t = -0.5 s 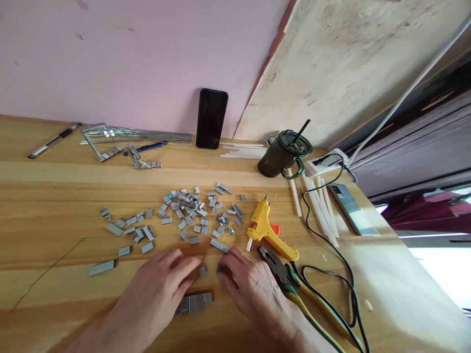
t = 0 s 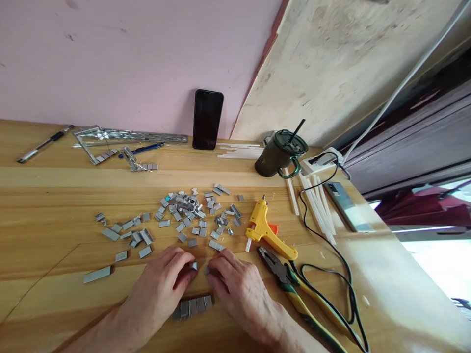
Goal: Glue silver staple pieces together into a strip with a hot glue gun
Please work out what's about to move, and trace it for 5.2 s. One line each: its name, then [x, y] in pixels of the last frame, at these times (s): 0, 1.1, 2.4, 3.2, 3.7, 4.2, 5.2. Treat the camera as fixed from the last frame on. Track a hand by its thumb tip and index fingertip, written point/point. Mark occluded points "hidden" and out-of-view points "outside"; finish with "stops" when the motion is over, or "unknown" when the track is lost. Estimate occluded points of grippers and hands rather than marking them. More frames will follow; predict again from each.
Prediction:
small silver staple piece: [208, 269] [207, 267] [200, 267] stops
right hand: [214, 273]/[209, 274] [211, 269]/[207, 269] [206, 265]/[202, 271] [206, 267]/[199, 271] [205, 266]/[199, 269] [205, 268]/[200, 270] [265, 236]/[261, 223]

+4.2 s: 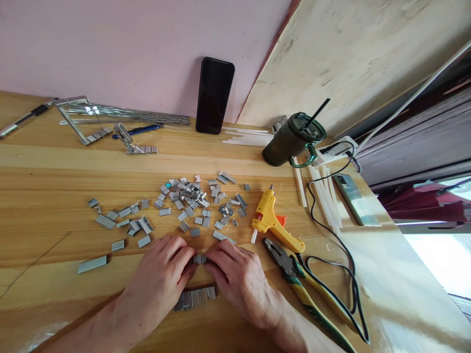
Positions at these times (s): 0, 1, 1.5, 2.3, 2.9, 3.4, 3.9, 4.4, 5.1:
yellow hot glue gun: [269, 218] [267, 212] [306, 245] [272, 262] stops
right hand: [209, 259]/[203, 261] [271, 227]/[267, 214] [323, 262]/[277, 255] [300, 271]/[250, 283] [297, 272]/[258, 288] [292, 268]/[254, 284] [295, 271]/[259, 287] [298, 277]/[256, 288] unknown

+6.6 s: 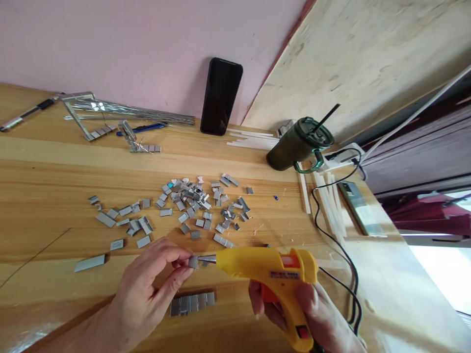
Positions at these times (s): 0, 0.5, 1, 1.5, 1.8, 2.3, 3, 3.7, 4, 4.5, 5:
yellow hot glue gun: [275, 273] [277, 270] [272, 271] [273, 274] [275, 278] [276, 279] [312, 233] [297, 217] stops
left hand: [185, 260]/[193, 261] [183, 261]/[190, 259] [185, 259]/[190, 257] [185, 261]/[189, 258] [185, 259]/[190, 256] [183, 257]/[187, 255] [188, 259]/[189, 257] [195, 258]/[195, 260] [190, 259]/[190, 267] stops
right hand: [308, 293]/[253, 293] [309, 287]/[258, 296] [306, 291]/[254, 293] [309, 293]/[254, 293] [310, 302]/[254, 299] [311, 304]/[258, 304] [303, 245]/[309, 232] [302, 230]/[296, 219] [220, 270]/[214, 268] [211, 264]/[205, 265] [211, 261]/[206, 264]

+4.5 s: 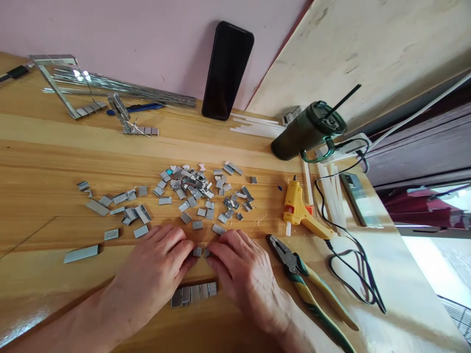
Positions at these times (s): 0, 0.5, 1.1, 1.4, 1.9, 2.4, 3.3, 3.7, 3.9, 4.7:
right hand: [213, 254]/[206, 256] [213, 252]/[208, 254] [212, 251]/[208, 252] [213, 247]/[207, 248] stops

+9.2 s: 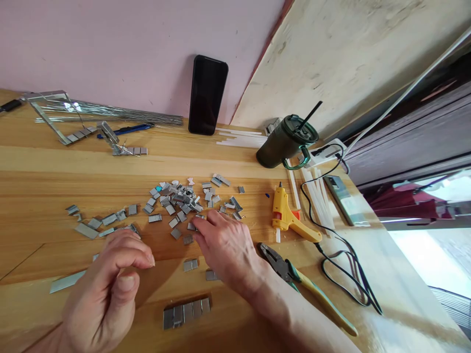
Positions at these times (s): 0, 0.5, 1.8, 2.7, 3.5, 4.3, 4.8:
small silver staple piece: hidden [229, 237] [230, 235] [226, 243] [225, 264] [190, 296] [188, 288]
left hand: [131, 274]/[145, 269] [134, 273]/[151, 271] [143, 271]/[157, 269] [148, 268]/[159, 268] [153, 270]/[163, 270] [182, 292]/[192, 288] [182, 294]/[194, 288]
right hand: [201, 233]/[197, 234] [244, 224]/[239, 225] [238, 234]/[233, 241] [230, 243]/[221, 242] [233, 265]/[222, 260] [201, 286]/[191, 287] [187, 311]/[193, 287]

